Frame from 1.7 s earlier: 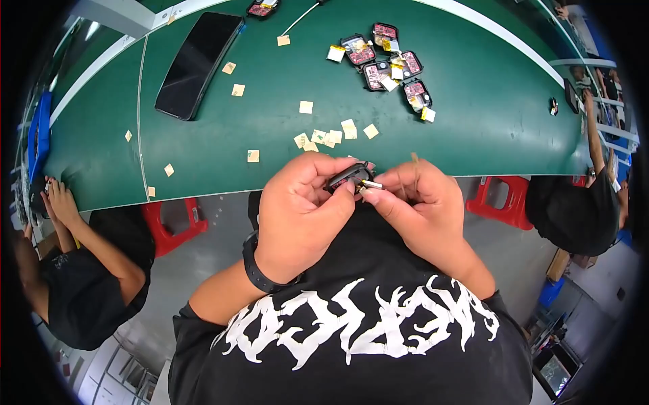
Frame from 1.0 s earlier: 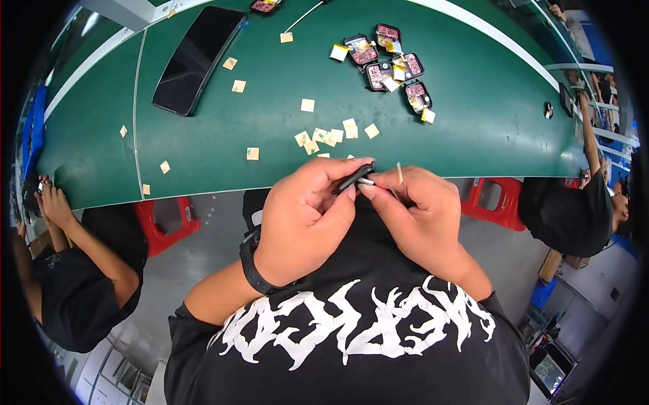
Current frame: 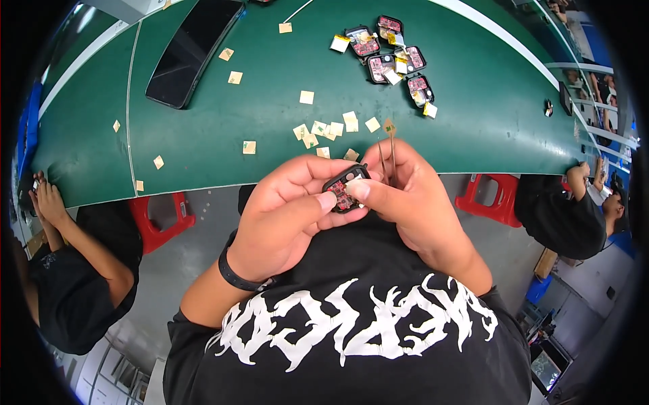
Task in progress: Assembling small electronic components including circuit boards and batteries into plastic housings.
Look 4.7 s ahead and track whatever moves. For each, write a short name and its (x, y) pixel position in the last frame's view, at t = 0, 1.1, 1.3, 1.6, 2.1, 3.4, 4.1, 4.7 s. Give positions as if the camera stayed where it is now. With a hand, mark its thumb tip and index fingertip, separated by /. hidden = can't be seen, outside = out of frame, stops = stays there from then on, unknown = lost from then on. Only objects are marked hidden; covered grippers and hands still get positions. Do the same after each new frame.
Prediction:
black housing with red circuit board and battery: (346, 188) (332, 179) (331, 178) (223, 138) (111, 128) hidden hidden hidden
black housing with red circuit board and battery: (420, 91) (420, 91) (420, 91) (420, 91) (414, 102) (345, 142) (349, 148) (349, 147)
metal tweezers: (388, 162) (382, 166) (381, 166) (460, 134) hidden (385, 162) (372, 161) (373, 158)
left hand: (326, 195)/(348, 164) (332, 177)/(337, 153) (338, 176)/(336, 152) (226, 136)/(222, 122) (101, 122)/(82, 121) (340, 154)/(341, 127) (341, 160)/(344, 137) (338, 160)/(340, 144)
right hand: (352, 186)/(366, 173) (356, 196)/(343, 157) (356, 196)/(343, 158) (428, 134)/(442, 117) (407, 119)/(423, 93) (380, 164)/(391, 174) (365, 166)/(374, 169) (363, 161)/(376, 157)

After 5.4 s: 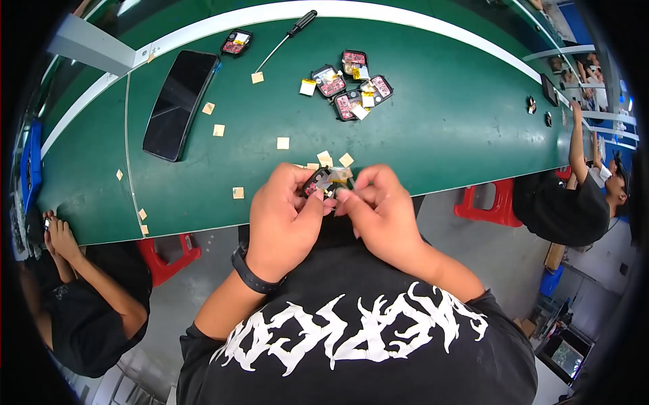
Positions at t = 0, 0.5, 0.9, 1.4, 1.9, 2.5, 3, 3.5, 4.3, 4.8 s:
black housing with red circuit board and battery: (319, 183) (317, 183) (315, 184) (312, 184) (310, 192) (304, 239) (152, 187) (104, 186) (59, 194) hidden
black housing with red circuit board and battery: (378, 89) (378, 89) (378, 89) (378, 89) (378, 89) (378, 89) (378, 89) (385, 93) (280, 183) (296, 192)
metal tweezers: (351, 187) (364, 178) (350, 179) (352, 171) (355, 163) (394, 207) (415, 143) (404, 153) (381, 174) (338, 201)
left hand: (317, 192)/(316, 179) (315, 187)/(313, 175) (316, 188)/(315, 174) (316, 195)/(317, 175) (316, 199)/(318, 181) (300, 234)/(324, 196) (155, 189)/(147, 173) (100, 188)/(97, 182) (297, 188)/(289, 147) (310, 203)/(294, 187)
right hand: (343, 194)/(358, 189) (339, 189)/(344, 189) (337, 193)/(342, 191) (332, 188)/(331, 189) (320, 187)/(336, 183) (353, 227)/(351, 214) (384, 137)/(391, 122) (381, 112)/(387, 79) (359, 170)/(340, 148) (341, 199)/(345, 199)

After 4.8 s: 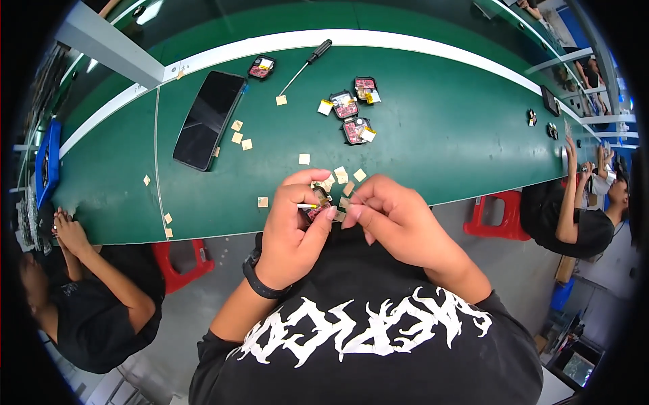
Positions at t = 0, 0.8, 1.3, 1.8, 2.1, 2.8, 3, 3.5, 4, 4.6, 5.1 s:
black housing with red circuit board and battery: (316, 200) (331, 200) (331, 199) (318, 199) (322, 198) (323, 194) (320, 195) (321, 197) (314, 197) (307, 203) (222, 201)
metal tweezers: (353, 210) (349, 208) (348, 204) (347, 205) (353, 201) (363, 179) (361, 183) (374, 193) (365, 195) (364, 178) (408, 159)
left hand: (328, 212)/(315, 197) (330, 214)/(326, 210) (329, 211)/(323, 213) (322, 211)/(311, 208) (326, 206)/(312, 172) (325, 200)/(324, 190) (323, 199)/(322, 190) (324, 205)/(322, 194) (321, 207)/(319, 192) (316, 212)/(317, 198) (225, 193)/(226, 182)
right hand: (356, 208)/(359, 208) (347, 215)/(348, 208) (343, 213)/(348, 207) (344, 210)/(351, 203) (346, 200)/(353, 186) (340, 197)/(346, 193) (339, 204)/(348, 203) (338, 199)/(342, 197) (335, 198)/(332, 192) (324, 195)/(340, 193) (368, 158)/(380, 149)

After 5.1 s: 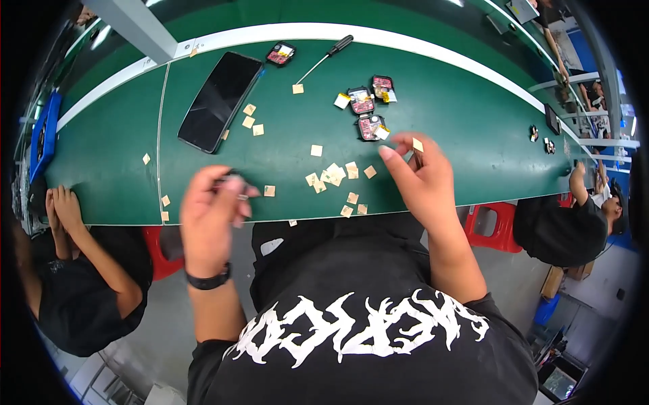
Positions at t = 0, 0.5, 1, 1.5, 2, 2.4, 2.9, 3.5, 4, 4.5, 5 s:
black housing with red circuit board and battery: (231, 185) (183, 175) (130, 162) (130, 162) hidden hidden hidden hidden hidden hidden hidden
black housing with red circuit board and battery: (370, 128) (364, 150) (328, 184) (336, 189) (337, 191) (334, 192) (336, 193) (333, 188) (332, 189) (335, 189) (328, 188)
metal tweezers: (417, 160) (384, 159) (379, 192) (364, 191) (360, 191) (360, 190) (358, 192) (372, 191) (380, 199) (376, 198) (370, 178)
left hand: (229, 180)/(231, 168) (172, 168)/(146, 148) (328, 196)/(334, 165) (331, 199)/(338, 172) (333, 198)/(341, 176) (331, 198)/(336, 176) (335, 199)/(339, 175) (327, 194)/(331, 169) (328, 192)/(334, 171) (325, 194)/(335, 173) (325, 197)/(330, 164)
right hand: (378, 155)/(390, 148) (353, 167)/(375, 133) (379, 198)/(380, 186) (358, 192)/(371, 191) (350, 197)/(363, 195) (350, 195)/(361, 193) (351, 198)/(364, 197) (343, 206)/(351, 179) (351, 194)/(354, 183) (346, 196)/(349, 188) (334, 186)/(341, 184)

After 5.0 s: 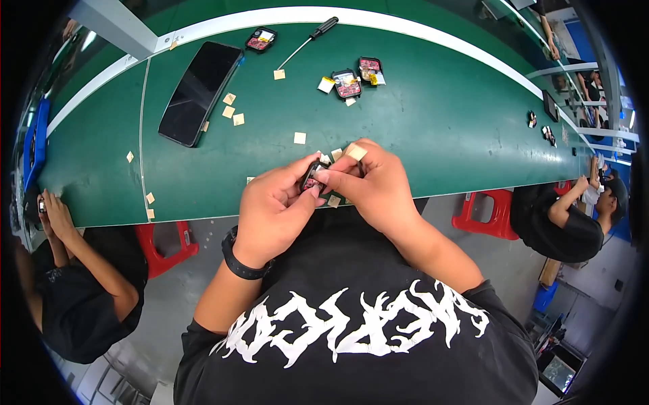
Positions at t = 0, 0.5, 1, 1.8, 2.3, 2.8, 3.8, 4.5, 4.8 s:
black housing with red circuit board and battery: (315, 177) (317, 182) (331, 204) (285, 206) (111, 176) (108, 171) stops
black housing with red circuit board and battery: (370, 71) (370, 71) (370, 71) (370, 71) (373, 71) (333, 196) (308, 175) (314, 200) (316, 204)
metal tweezers: (360, 166) (351, 160) (395, 188) (341, 197) (400, 79) (386, 109) (351, 183) (401, 211) (393, 219)
left hand: (312, 187)/(316, 152) (315, 195)/(325, 158) (305, 216)/(322, 181) (270, 211)/(276, 190) (111, 178)/(108, 166) (279, 194)/(288, 145) (303, 183)/(306, 164) (303, 209)/(307, 178) (301, 215)/(312, 183)
right hand: (321, 175)/(329, 172) (318, 174)/(332, 177) (347, 199)/(350, 198) (307, 209)/(311, 205) (381, 88)/(389, 58) (359, 202)/(330, 167) (323, 192)/(332, 183) (373, 202)/(374, 194) (367, 244)/(349, 232)

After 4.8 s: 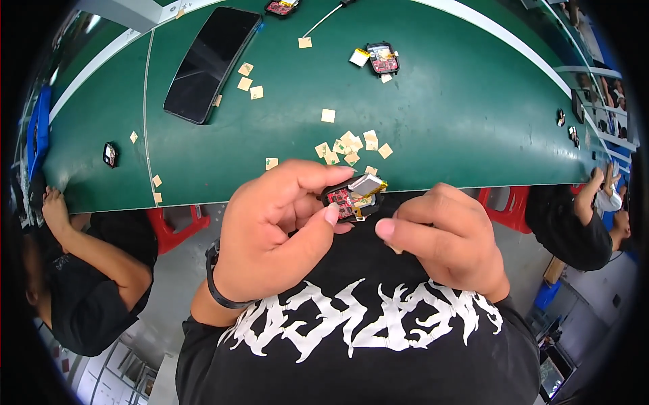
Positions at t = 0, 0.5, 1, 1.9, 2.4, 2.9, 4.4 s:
black housing with red circuit board and battery: (351, 199) (350, 204) (351, 206) (368, 230) (372, 235) (376, 231) (368, 238)
metal tweezers: (430, 219) (408, 237) (414, 225) (396, 248) (397, 252) (400, 251) (392, 259)
left hand: (331, 209)/(346, 172) (331, 213)/(350, 176) (332, 211)/(347, 170) (345, 231)/(365, 195) (350, 235)/(368, 199) (353, 233)/(368, 196) (347, 234)/(363, 198)
right hand: (398, 240)/(384, 231) (407, 229)/(407, 218) (415, 231)/(427, 209) (422, 249)/(424, 239) (426, 253)/(429, 245) (427, 251)/(431, 244) (421, 259)/(423, 251)

